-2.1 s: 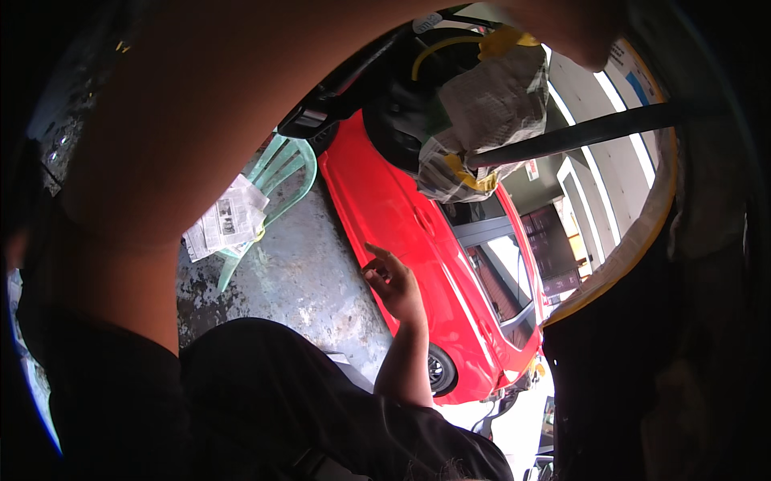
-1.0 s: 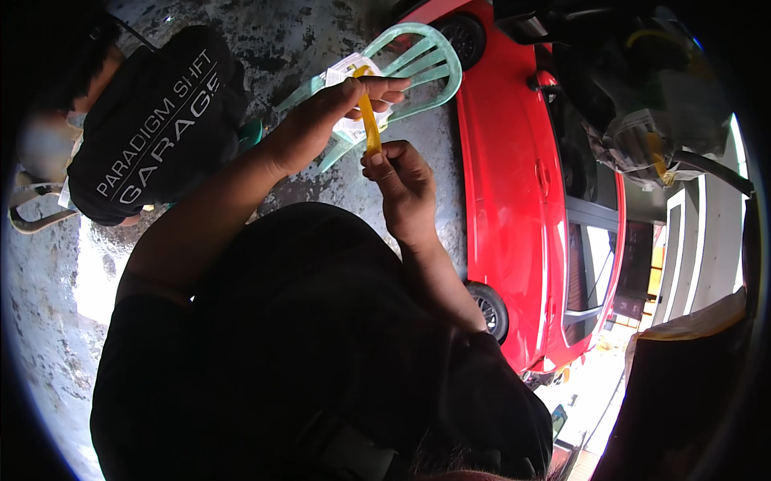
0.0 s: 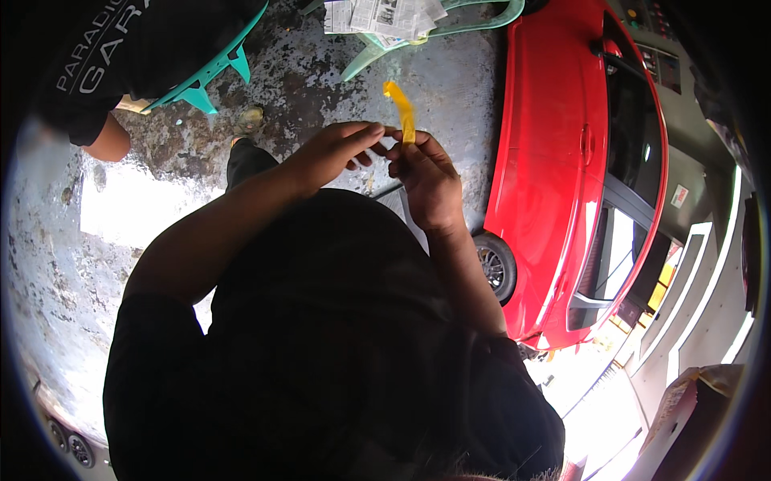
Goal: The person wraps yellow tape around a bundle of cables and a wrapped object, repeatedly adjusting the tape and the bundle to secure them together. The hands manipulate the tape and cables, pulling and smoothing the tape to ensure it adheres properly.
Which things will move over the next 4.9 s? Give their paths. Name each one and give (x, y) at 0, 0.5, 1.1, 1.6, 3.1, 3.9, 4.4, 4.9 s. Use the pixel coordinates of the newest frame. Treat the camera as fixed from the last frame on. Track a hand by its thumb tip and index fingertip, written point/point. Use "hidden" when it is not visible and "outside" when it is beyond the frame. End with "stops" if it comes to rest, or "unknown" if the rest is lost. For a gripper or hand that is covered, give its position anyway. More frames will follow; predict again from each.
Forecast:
strip of yellow masking tape: (406, 112) (368, 108) (368, 60) (400, 94) (408, 105) (403, 112) (424, 119) (507, 66)
left hand: (378, 128)/(389, 137) (361, 82)/(380, 82) (354, 95)/(364, 71) (363, 115)/(385, 92) (378, 110)/(373, 115) (390, 98)/(389, 102) (422, 86)/(444, 87) (534, 33)/(533, 30)
right hand: (411, 143)/(395, 136) (379, 167)/(370, 169) (423, 135)/(405, 123) (388, 118)/(388, 109) (403, 117)/(398, 111) (390, 123)/(392, 121) (411, 131)/(409, 121) (517, 107)/(490, 80)

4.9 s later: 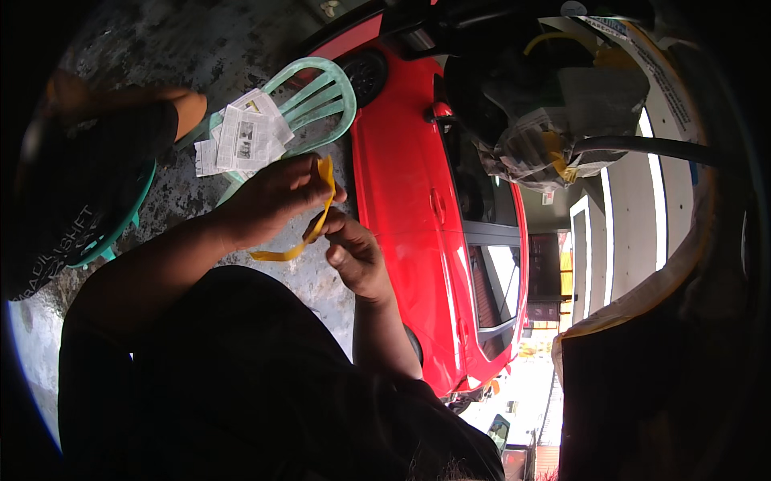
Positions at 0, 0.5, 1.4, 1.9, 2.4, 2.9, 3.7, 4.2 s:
strip of yellow masking tape: (318, 225) (402, 165) (455, 105) (567, 69) (560, 83) (563, 51) (564, 36) (562, 35)
left hand: (329, 195)/(332, 187) (438, 128)/(430, 112) (453, 110)/(504, 27) (551, 77)/(597, 17) (535, 88)/(570, 13) (507, 60)/(534, 56) (523, 31)/(541, 26) (516, 30)/(535, 31)
right hand: (328, 254)/(312, 234) (408, 206)/(442, 156) (600, 240)/(602, 220) (598, 91)/(619, 68) (618, 107)/(630, 104) (600, 53)/(617, 62) (610, 53)/(610, 40) (609, 55)/(606, 53)

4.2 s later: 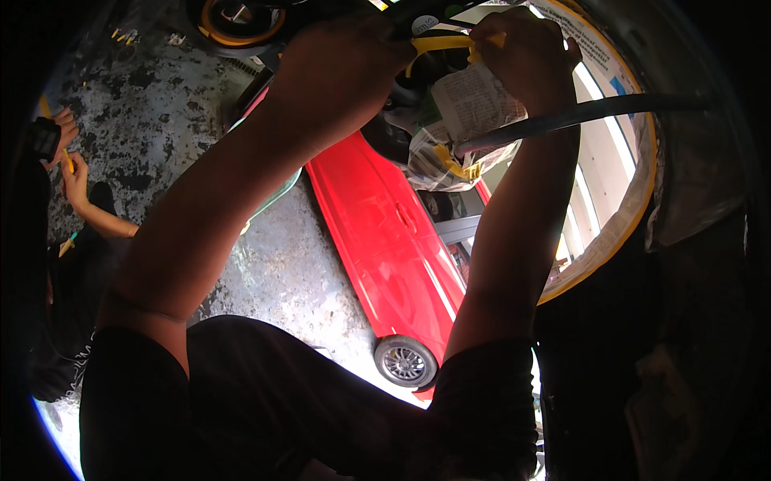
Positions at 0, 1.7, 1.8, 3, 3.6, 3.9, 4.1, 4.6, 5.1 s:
strip of yellow masking tape: (436, 43) (389, 68) (380, 63) (403, 43) (397, 47) (414, 54) (384, 62) (370, 73) (364, 79)
left hand: (388, 62)/(406, 54) (407, 170)/(451, 115) (418, 180)/(462, 129) (448, 81)/(429, 39) (447, 102)/(453, 70) (403, 93)/(407, 52) (382, 85)/(365, 57) (404, 136)/(412, 66) (406, 119)/(389, 52)
right hand: (492, 39)/(487, 39) (472, 37)/(476, 38) (475, 37)/(479, 38) (479, 39)/(485, 33) (475, 37)/(472, 40) (464, 34)/(464, 37) (456, 35)/(463, 37) (438, 43)/(453, 34) (437, 44)/(447, 36)

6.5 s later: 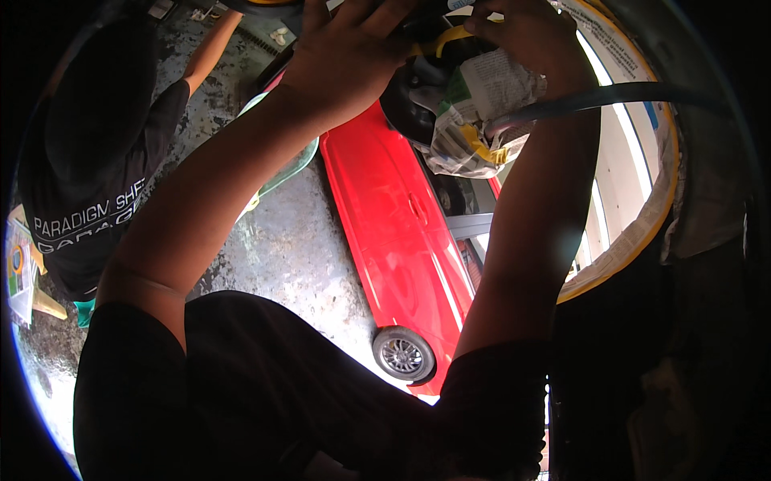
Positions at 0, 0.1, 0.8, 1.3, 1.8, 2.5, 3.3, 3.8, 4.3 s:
strip of yellow masking tape: (424, 48) (419, 50) (437, 35) (439, 31) (446, 32) (440, 31) (421, 42) (411, 49) (434, 45)
left hand: (402, 60)/(395, 51) (400, 60)/(394, 52) (421, 41)/(423, 28) (409, 44)/(418, 30) (416, 42)/(433, 21) (412, 81)/(426, 55) (445, 40)/(452, 17) (436, 118)/(422, 49) (442, 112)/(440, 60)
right hand: (470, 21)/(482, 20) (471, 21)/(482, 20) (473, 18)/(482, 16) (472, 9)/(484, 10) (475, 12)/(486, 11) (469, 10)/(480, 11) (473, 10)/(486, 10) stops

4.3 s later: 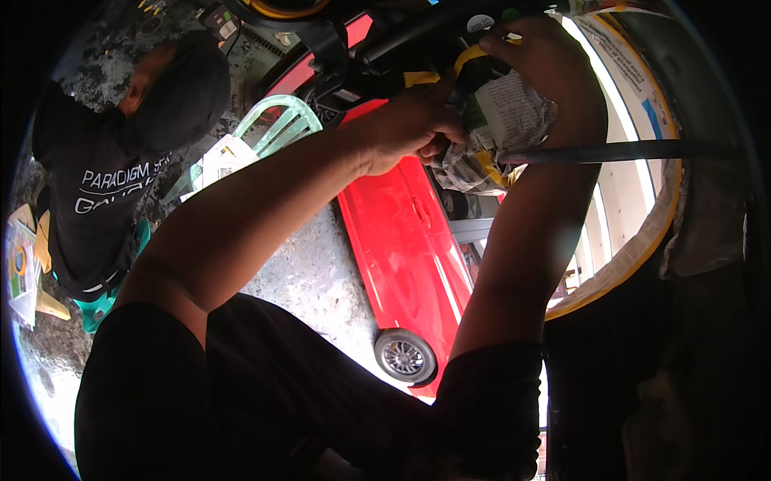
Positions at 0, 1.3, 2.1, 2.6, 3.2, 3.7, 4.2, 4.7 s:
strip of yellow masking tape: (453, 70) (468, 91) (468, 71) (440, 77) (453, 72) (462, 75) (466, 72) (477, 68)
left hand: (461, 139)/(457, 84) (443, 154)/(453, 121) (412, 124)/(452, 72) (356, 137)/(388, 74) (442, 124)/(445, 92) (459, 133)/(462, 111) (463, 131)/(471, 89) (471, 126)/(475, 87)
right hand: (487, 43)/(502, 31) (501, 59)/(509, 56) (435, 148)/(460, 125) (392, 110)/(445, 90) (414, 113)/(450, 89) (410, 132)/(412, 127) (395, 130)/(407, 121) (402, 125)/(412, 122)

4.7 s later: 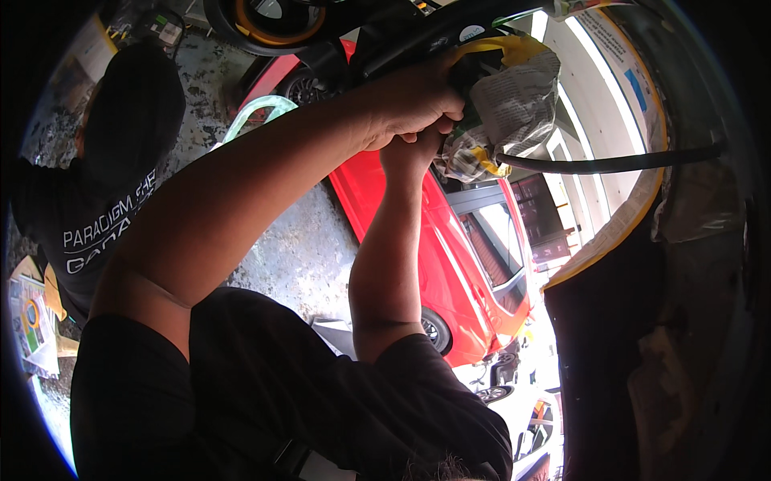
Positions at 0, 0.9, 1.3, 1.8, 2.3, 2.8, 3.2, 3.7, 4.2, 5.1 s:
strip of yellow masking tape: (464, 49) (468, 49) (451, 48) (438, 35) (432, 31) (443, 26) (460, 29) (474, 34) (471, 33) (482, 41)
left hand: (464, 111)/(463, 67) (473, 106)/(463, 64) (460, 111)/(454, 66) (409, 103)/(417, 87) (454, 91)/(452, 65) (462, 69)/(450, 44) (491, 112)/(474, 45) (505, 110)/(477, 43) (496, 104)/(467, 47) (474, 66)/(471, 41)
right hand: (390, 112)/(400, 108) (404, 110)/(410, 99) (401, 115)/(414, 97) (408, 236)/(412, 227) (500, 29)/(502, 14) (475, 27)/(482, 11) (489, 26)/(497, 16) (497, 23)/(506, 17) (492, 22)/(502, 12) (510, 19)/(517, 19)

